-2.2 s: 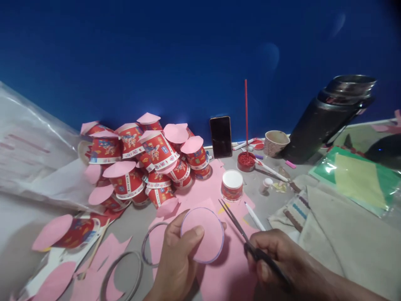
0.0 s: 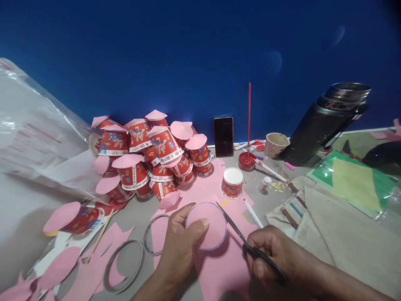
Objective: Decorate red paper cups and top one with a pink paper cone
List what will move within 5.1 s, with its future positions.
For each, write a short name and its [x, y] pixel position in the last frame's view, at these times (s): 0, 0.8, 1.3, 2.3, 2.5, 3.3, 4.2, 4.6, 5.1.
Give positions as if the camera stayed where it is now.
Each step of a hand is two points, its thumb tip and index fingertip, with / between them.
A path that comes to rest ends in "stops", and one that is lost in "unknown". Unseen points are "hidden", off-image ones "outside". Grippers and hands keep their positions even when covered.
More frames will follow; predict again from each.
black-handled scissors: [246, 243] [246, 247] [246, 249] [245, 249] [246, 248] [245, 251] [244, 254] [245, 254] [245, 257]
pink paper circle with blue outline: [206, 226] [203, 228] [202, 230] [201, 230] [201, 229] [203, 234] [203, 238] [203, 241] [200, 243]
left hand: [210, 219]/[208, 211] [210, 221]/[207, 211] [210, 226]/[209, 218] [209, 225]/[207, 219] [209, 221]/[205, 217] [210, 223]/[201, 217] unknown
right hand: [247, 272]/[257, 273] [247, 280]/[259, 277] [243, 283]/[259, 280] [243, 286]/[260, 281] [246, 284]/[260, 280] [243, 287]/[259, 282] [246, 289]/[257, 286] [246, 289]/[258, 285] [247, 295]/[260, 291]

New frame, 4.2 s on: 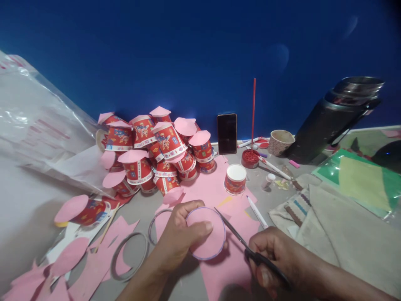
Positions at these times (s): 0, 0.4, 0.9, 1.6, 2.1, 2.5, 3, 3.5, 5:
black-handled scissors: [247, 248] [247, 248] [247, 252] [247, 256] stops
pink paper circle with blue outline: [206, 232] [206, 234] [203, 236] [204, 239] [205, 241] [205, 241] [205, 241] [204, 241] [204, 244]
right hand: [248, 281]/[259, 280] [248, 282]/[260, 278] [249, 287]/[262, 284] [251, 294]/[262, 285] [251, 298]/[261, 287] [248, 296]/[262, 285] [249, 292]/[260, 284] [248, 293]/[261, 285] [254, 290]/[259, 289]

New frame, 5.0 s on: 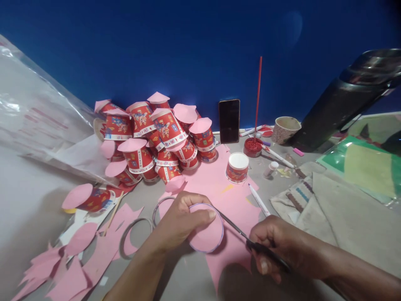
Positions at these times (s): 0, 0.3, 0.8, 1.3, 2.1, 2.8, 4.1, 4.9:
black-handled scissors: [249, 241] [249, 241] [257, 219] [322, 216] [323, 211] [326, 217] stops
pink paper circle with blue outline: [206, 228] [208, 230] [210, 218] [219, 234] [233, 219] [230, 213] [238, 215] [238, 218]
left hand: [217, 213]/[209, 221] [222, 216]/[212, 225] [219, 203]/[210, 215] [215, 211]/[223, 207] [225, 193]/[236, 196] [211, 186]/[238, 195] [240, 213]/[238, 216] [244, 216]/[240, 222]
right hand: [254, 268]/[259, 268] [256, 270]/[259, 270] [252, 245]/[269, 241] [326, 228]/[343, 220] [340, 231]/[360, 237] [242, 226]/[239, 221] [245, 216]/[241, 204] [243, 217]/[240, 213]

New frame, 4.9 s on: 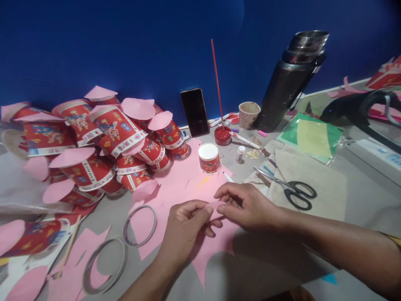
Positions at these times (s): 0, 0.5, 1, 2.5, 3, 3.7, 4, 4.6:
black-handled scissors: [288, 186] [288, 186] [288, 186] [288, 186] [288, 186] [286, 187] [293, 184] [221, 205]
pink paper circle with blue outline: [214, 210] [214, 215] [214, 215] [213, 202] [215, 204] [204, 197] [197, 194] [166, 185]
left hand: [218, 207]/[217, 213] [225, 219]/[220, 223] [221, 221]/[221, 225] [219, 206]/[217, 213] [214, 205]/[209, 214] [198, 199]/[196, 215] [192, 196]/[187, 211] [157, 191]/[159, 205]
right hand: [218, 208]/[216, 204] [220, 207]/[225, 213] [221, 208]/[224, 213] [227, 203]/[222, 196] [232, 194]/[224, 202] [295, 198]/[302, 194] [293, 195]/[290, 195] [210, 234]/[222, 223]

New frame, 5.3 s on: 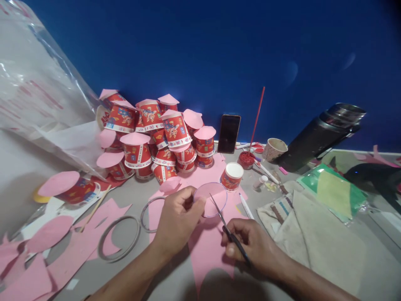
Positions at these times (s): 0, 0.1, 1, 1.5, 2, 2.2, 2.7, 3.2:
left hand: [204, 198]/[198, 213] [203, 198]/[198, 212] [212, 202]/[204, 210] [214, 208]/[208, 212] [215, 204]/[213, 214] stops
right hand: [217, 252]/[225, 248] [217, 253]/[226, 248] [220, 259]/[231, 255] stops

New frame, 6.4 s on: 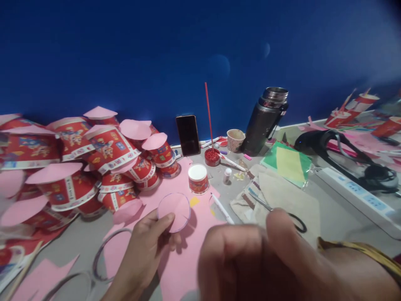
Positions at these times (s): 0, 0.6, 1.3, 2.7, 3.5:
pink paper circle with blue outline: [174, 212] [195, 229] [196, 230] [197, 231] [192, 233]
left hand: [182, 212]/[178, 219] [200, 229]/[197, 235] [202, 236]/[193, 249] [206, 236]/[202, 232] [195, 225]/[190, 227]

